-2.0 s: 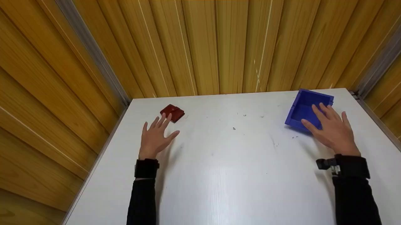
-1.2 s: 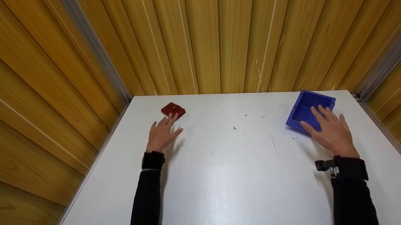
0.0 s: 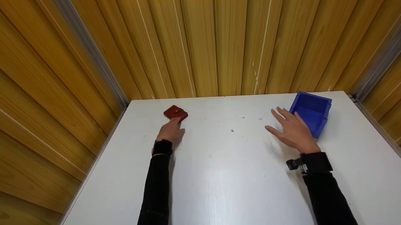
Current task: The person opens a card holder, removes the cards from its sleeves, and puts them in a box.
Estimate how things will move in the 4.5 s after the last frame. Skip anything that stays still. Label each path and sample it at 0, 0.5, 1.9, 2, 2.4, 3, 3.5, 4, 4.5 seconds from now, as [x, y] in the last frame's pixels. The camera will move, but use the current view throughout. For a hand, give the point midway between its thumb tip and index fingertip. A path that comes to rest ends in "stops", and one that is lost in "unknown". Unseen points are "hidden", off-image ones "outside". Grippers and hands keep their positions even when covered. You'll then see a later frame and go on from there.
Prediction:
red card holder: [175, 113] [201, 116] [239, 140] stops
left hand: [185, 126] [208, 130] [242, 160] [242, 160] [242, 158] [238, 142] [238, 141] [242, 136] [243, 137]

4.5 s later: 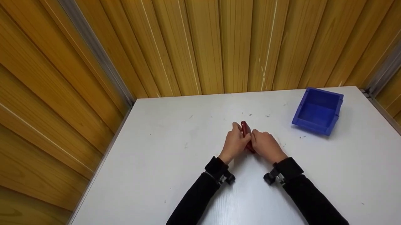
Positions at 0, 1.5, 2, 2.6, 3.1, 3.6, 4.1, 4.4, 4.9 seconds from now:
red card holder: [247, 136] [248, 138] [244, 140] [243, 142] [243, 142] [243, 142] [240, 143] [233, 143] [232, 143]
left hand: [250, 135] [247, 135] [241, 135] [238, 141] [251, 142] [253, 141] [232, 136] [219, 140] [217, 146]
right hand: [256, 140] [261, 142] [267, 143] [270, 145] stops

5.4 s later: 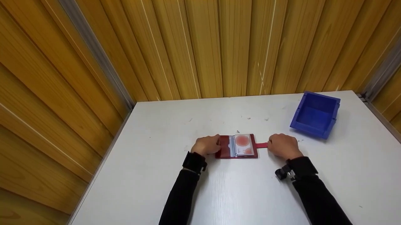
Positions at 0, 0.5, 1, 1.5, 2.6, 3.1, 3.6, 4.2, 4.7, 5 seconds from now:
left hand: [221, 149] [222, 147] [223, 147] [233, 147] [242, 146] [241, 147] [239, 148] [237, 148] [235, 148] [233, 148]
right hand: [273, 146] [251, 143] stops

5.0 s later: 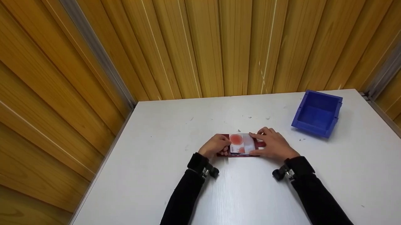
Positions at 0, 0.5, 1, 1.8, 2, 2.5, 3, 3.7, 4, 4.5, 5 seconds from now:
white card with red circles: [237, 143] [233, 144] [233, 144] [233, 136] [234, 137] [240, 140] [243, 143] [247, 138] [254, 133] [297, 111] [324, 111]
left hand: [234, 147] [230, 147] [229, 146] [230, 140] [231, 140] [237, 143] [239, 147] [239, 144] [235, 145] stops
right hand: [253, 145] [253, 145] [252, 145] [251, 141] [250, 130] [246, 135] [247, 139] [253, 135] [260, 130] [303, 111] [332, 111]

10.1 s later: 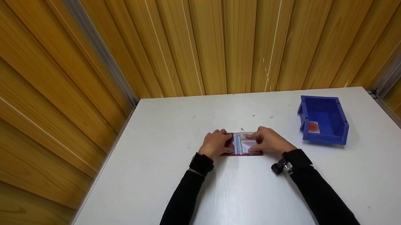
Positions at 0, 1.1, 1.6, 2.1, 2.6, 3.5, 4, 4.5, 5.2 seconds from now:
white card with red circles: hidden [249, 142] [249, 142] [249, 142] [249, 142] [249, 142] [250, 142] [249, 142] [238, 142]
left hand: [236, 145] [234, 132] [235, 141] [234, 144] [234, 144] [243, 144] [246, 145] [245, 146] [235, 145]
right hand: [250, 145] [247, 131] [239, 143] [243, 143] [256, 143] stops

